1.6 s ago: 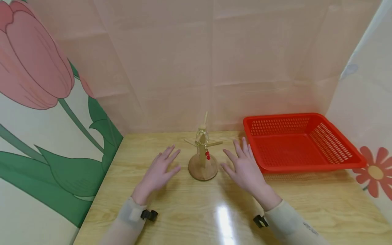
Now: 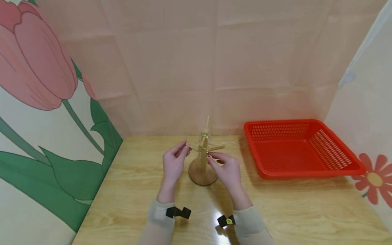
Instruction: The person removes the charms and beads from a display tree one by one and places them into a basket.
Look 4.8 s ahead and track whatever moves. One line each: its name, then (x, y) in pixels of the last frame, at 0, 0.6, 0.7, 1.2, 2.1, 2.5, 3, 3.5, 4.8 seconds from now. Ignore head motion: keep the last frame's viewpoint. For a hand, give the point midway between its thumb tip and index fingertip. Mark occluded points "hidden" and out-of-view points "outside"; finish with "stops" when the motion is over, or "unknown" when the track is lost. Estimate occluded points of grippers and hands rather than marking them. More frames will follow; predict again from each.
red charm keychain: (208, 157) (208, 156) (208, 156) (209, 158) (212, 162) (217, 160) (222, 160) (225, 159) (232, 156)
right hand: (215, 156) (214, 155) (213, 155) (213, 155) (217, 153) (222, 151) (227, 147) (230, 146) (239, 145)

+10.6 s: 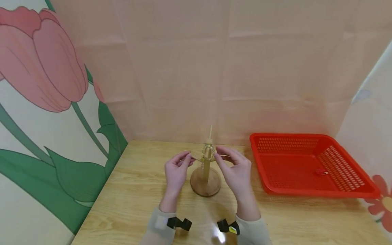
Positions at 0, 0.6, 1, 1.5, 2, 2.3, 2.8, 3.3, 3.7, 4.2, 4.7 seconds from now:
pale yellow beaded bracelet: (208, 150) (207, 150) (206, 150) (206, 151) (206, 151) (205, 152) (205, 157) (204, 160) (205, 161) stops
right hand: (223, 152) (217, 150) (218, 150) (217, 150) (216, 152) (216, 152) (215, 155) (215, 158) (215, 158) (216, 159) (219, 158)

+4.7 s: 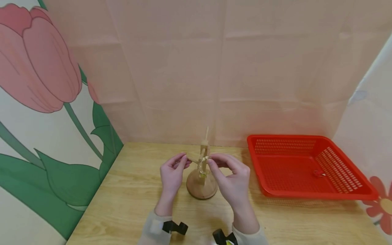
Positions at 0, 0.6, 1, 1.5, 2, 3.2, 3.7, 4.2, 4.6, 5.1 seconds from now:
pale yellow beaded bracelet: (204, 165) (207, 162) (210, 160) (213, 159) (215, 159) (222, 158) (232, 154) (243, 155) (259, 154) (272, 152)
right hand: (216, 160) (220, 157) (223, 155) (225, 155) (226, 154) (234, 155) (245, 149) (255, 147) (270, 148) (282, 147)

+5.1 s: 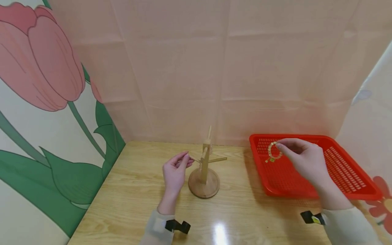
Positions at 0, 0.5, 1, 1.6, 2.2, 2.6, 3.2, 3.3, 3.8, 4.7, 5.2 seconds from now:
pale yellow beaded bracelet: (275, 151) (284, 155) (288, 161) (295, 166) (301, 169) (303, 170) (305, 176) stops
right hand: (285, 146) (291, 151) (297, 157) (304, 162) (310, 165) (313, 166) (318, 164) (318, 164) (316, 162) (314, 160) (303, 152)

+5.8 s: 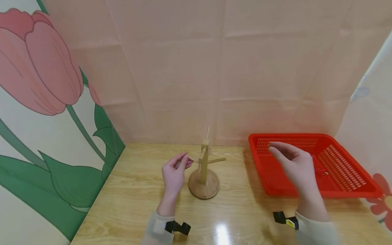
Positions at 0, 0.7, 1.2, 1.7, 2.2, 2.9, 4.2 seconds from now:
right hand: (278, 147) (224, 147) (222, 147) (219, 147) (217, 148) stops

